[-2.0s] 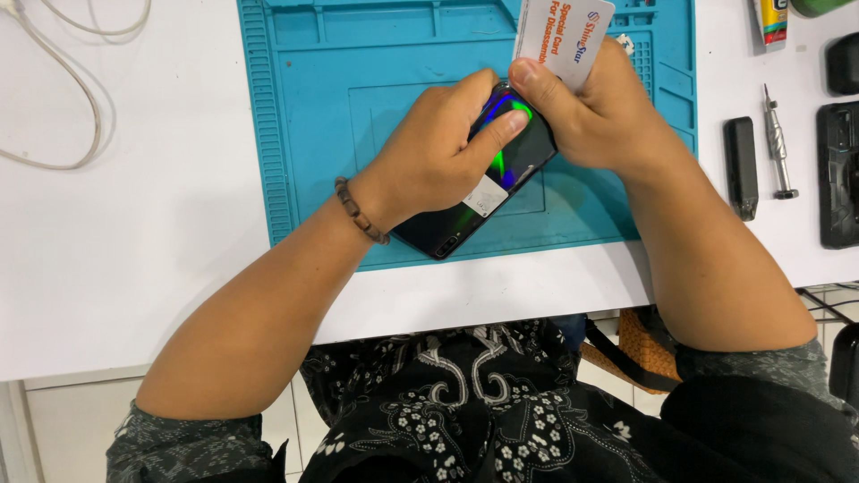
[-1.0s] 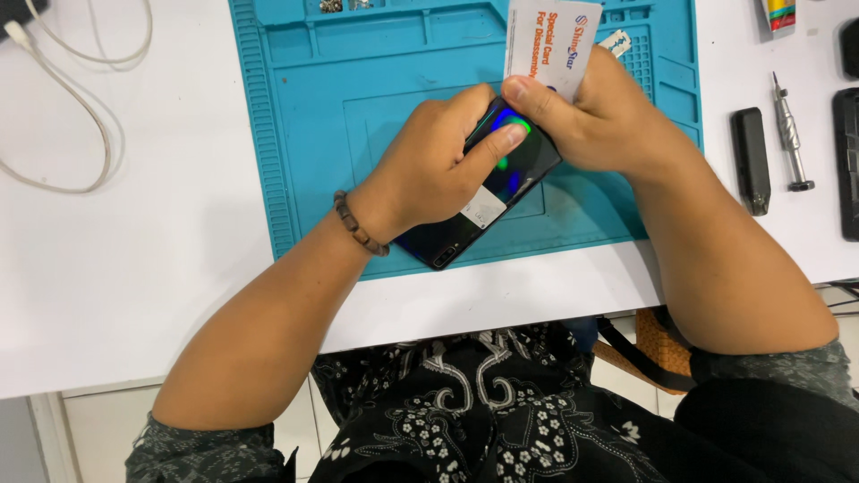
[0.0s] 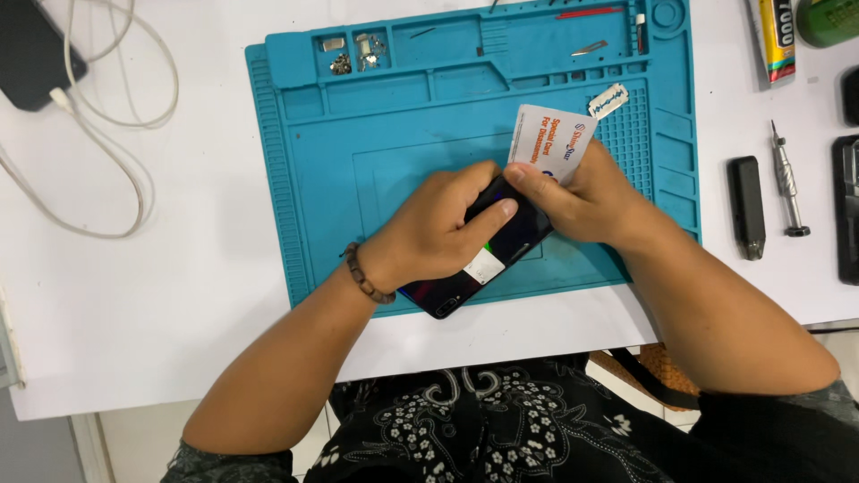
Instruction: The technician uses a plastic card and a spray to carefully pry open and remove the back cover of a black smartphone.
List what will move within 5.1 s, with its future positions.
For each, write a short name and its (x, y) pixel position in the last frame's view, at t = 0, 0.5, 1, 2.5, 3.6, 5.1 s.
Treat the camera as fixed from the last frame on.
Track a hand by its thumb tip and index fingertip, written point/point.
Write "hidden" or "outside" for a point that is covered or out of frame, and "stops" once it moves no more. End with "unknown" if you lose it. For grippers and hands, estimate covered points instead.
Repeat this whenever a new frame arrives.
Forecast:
black smartphone: (472, 247) (469, 221) (456, 227) (456, 227) (422, 108) (414, 116)
white plastic disassembly card: (549, 148) (552, 125) (538, 121) (528, 129) (595, 124) (532, 153)
left hand: (514, 205)/(498, 222) (521, 175)/(493, 195) (508, 183)/(481, 202) (506, 181)/(476, 203) (472, 124)/(456, 90) (458, 142)/(407, 102)
right hand: (520, 181)/(510, 180) (522, 153)/(515, 165) (510, 156)/(507, 171) (514, 163)/(499, 166) (521, 132)/(517, 153) (487, 183)/(507, 219)

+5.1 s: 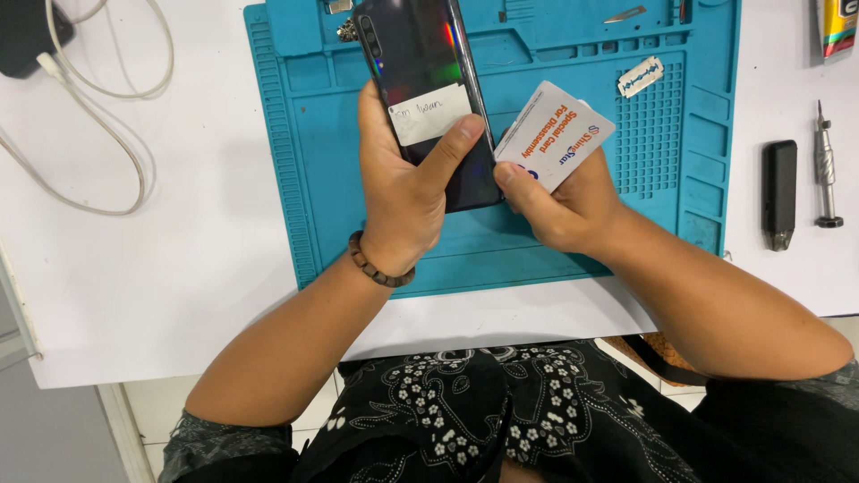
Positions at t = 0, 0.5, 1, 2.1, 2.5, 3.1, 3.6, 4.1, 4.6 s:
black smartphone: (429, 97) (436, 101) (436, 104) (445, 107) (450, 110) (451, 108) (453, 105) (461, 112) (457, 106)
white plastic disassembly card: (553, 138) (554, 139) (554, 136) (561, 123) (564, 126) (561, 119) (552, 112) (548, 132) (553, 117)
left hand: (476, 129)/(421, 79) (486, 137)/(433, 87) (488, 139)/(435, 90) (493, 145)/(444, 86) (500, 151)/(449, 93) (498, 146)/(451, 84) (494, 142)/(448, 84) (497, 154)/(452, 97) (495, 147)/(450, 92)
right hand: (504, 169)/(523, 206) (514, 156)/(518, 181) (514, 154)/(524, 191) (519, 153)/(530, 185) (523, 152)/(525, 181) (520, 137)/(528, 174) (522, 140)/(512, 163) unknown

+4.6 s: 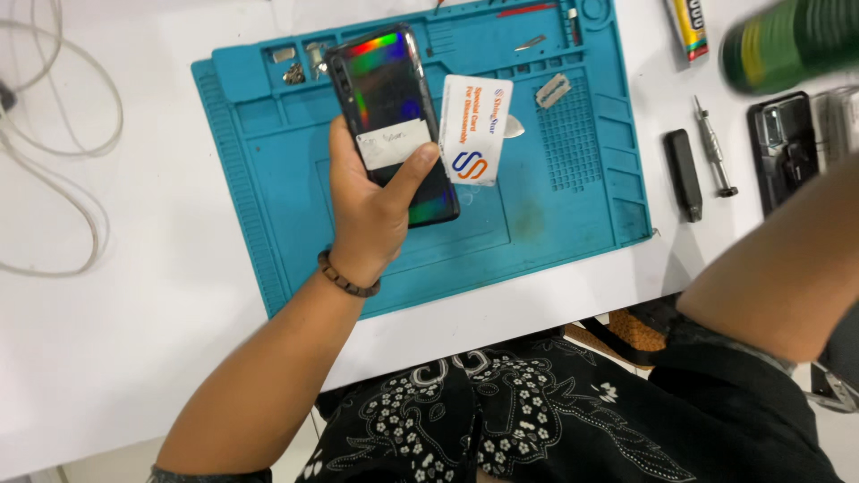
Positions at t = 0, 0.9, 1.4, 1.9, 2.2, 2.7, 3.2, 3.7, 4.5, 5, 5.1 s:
black smartphone: (393, 129) (397, 128) (390, 126) (390, 123) (390, 126) (392, 131) (398, 131) (392, 145) (401, 153) stops
white plastic disassembly card: (474, 130) (481, 131) (470, 130) (472, 127) (473, 130) (487, 147) (490, 142) (480, 165) (486, 167) stops
green spray can: (792, 44) hidden hidden (700, 2) (700, 2) hidden hidden hidden hidden hidden hidden

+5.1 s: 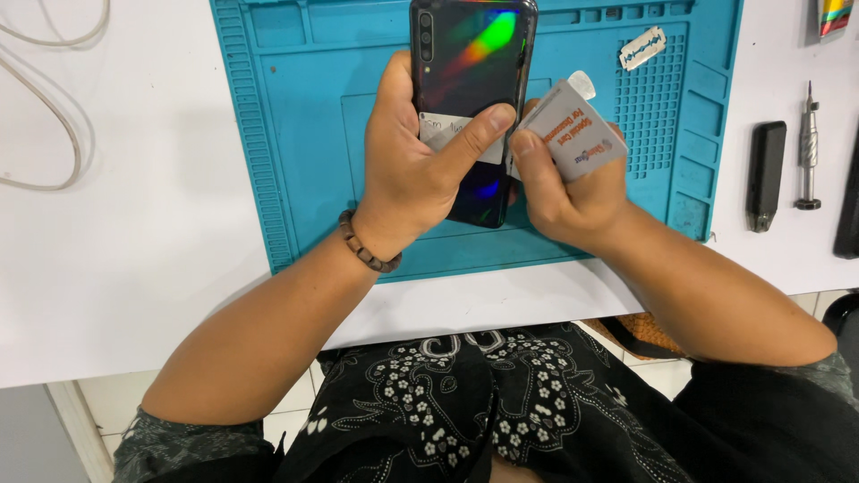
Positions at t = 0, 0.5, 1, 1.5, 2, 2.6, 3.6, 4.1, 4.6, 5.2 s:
black smartphone: (470, 109) (473, 110) (471, 113) (475, 116) (477, 119) (479, 123) (471, 113) (453, 101) (474, 120) (481, 124)
white plastic disassembly card: (566, 133) (564, 140) (578, 127) (585, 127) (596, 120) (597, 124) (586, 94) (558, 82) (571, 102) (584, 108)
left hand: (507, 119)/(466, 67) (507, 124)/(471, 68) (499, 129)/(467, 76) (503, 130)/(470, 72) (505, 136)/(466, 88) (508, 143)/(465, 97) (503, 128)/(469, 87) (486, 100)/(442, 52) (498, 133)/(470, 76) (511, 133)/(481, 80)
right hand: (524, 139)/(533, 170) (525, 144)/(548, 182) (532, 144)/(548, 176) (542, 140)/(550, 170) (545, 131)/(556, 165) (548, 136)/(554, 161) (534, 137)/(524, 148) unknown

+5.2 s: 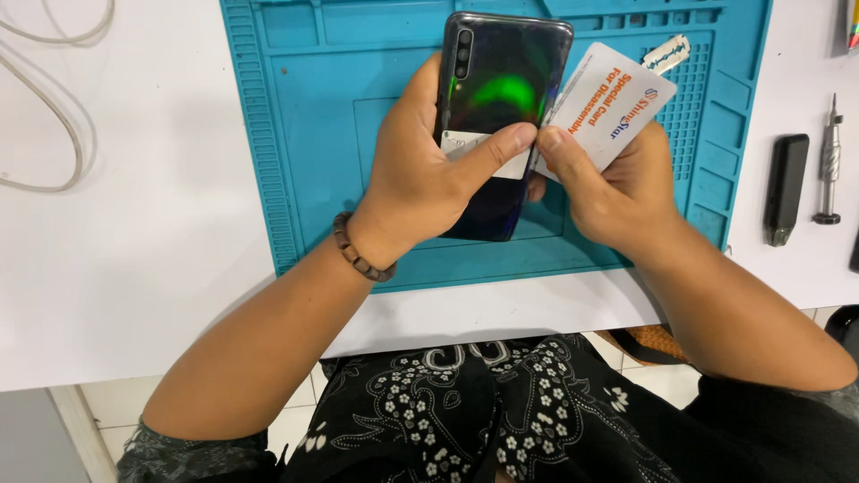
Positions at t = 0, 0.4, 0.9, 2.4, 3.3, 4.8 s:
black smartphone: (494, 126) (495, 148) (486, 148) (490, 160) (493, 160) (475, 165)
white plastic disassembly card: (604, 110) (614, 134) (596, 137) (616, 139) (624, 128) (589, 113)
left hand: (527, 137)/(494, 78) (545, 152)/(510, 73) (527, 141)/(493, 75) (531, 160)/(498, 85) (531, 157)/(497, 83) (520, 150)/(489, 91)
right hand: (548, 139)/(542, 154) (554, 164)/(544, 182) (547, 148)/(550, 181) (566, 150)/(569, 178) (571, 140)/(576, 154) outside

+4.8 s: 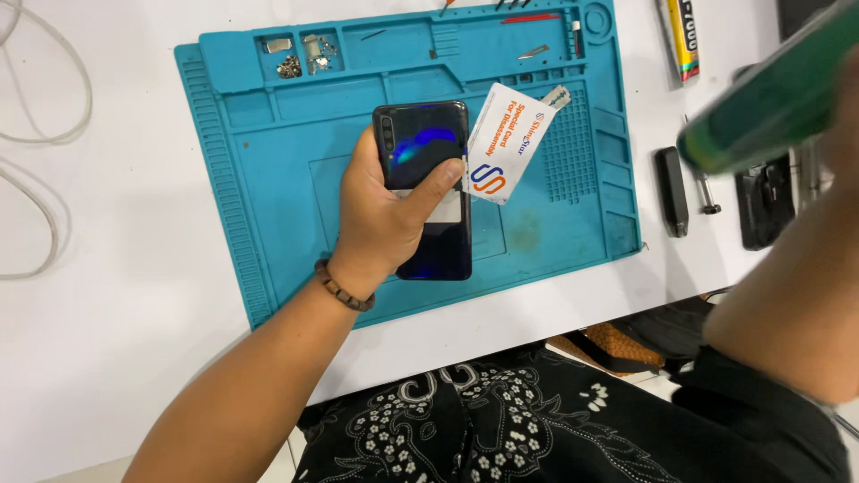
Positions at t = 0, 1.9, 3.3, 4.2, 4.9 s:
black smartphone: (427, 190) (437, 189) (447, 182) (455, 185) (460, 192)
white plastic disassembly card: (507, 142) (516, 146) (541, 133) (568, 122) (563, 100)
green spray can: (768, 102) hidden hidden hidden (663, 63)
left hand: (459, 173)/(431, 134) (464, 176)/(441, 130) (474, 175)/(445, 128) (484, 186)/(457, 133) (489, 198)/(464, 138)
right hand: (831, 80)/(838, 31) (705, 104)/(671, 110) (497, 137)/(497, 156) (527, 124)/(530, 142) (528, 111)/(540, 152)

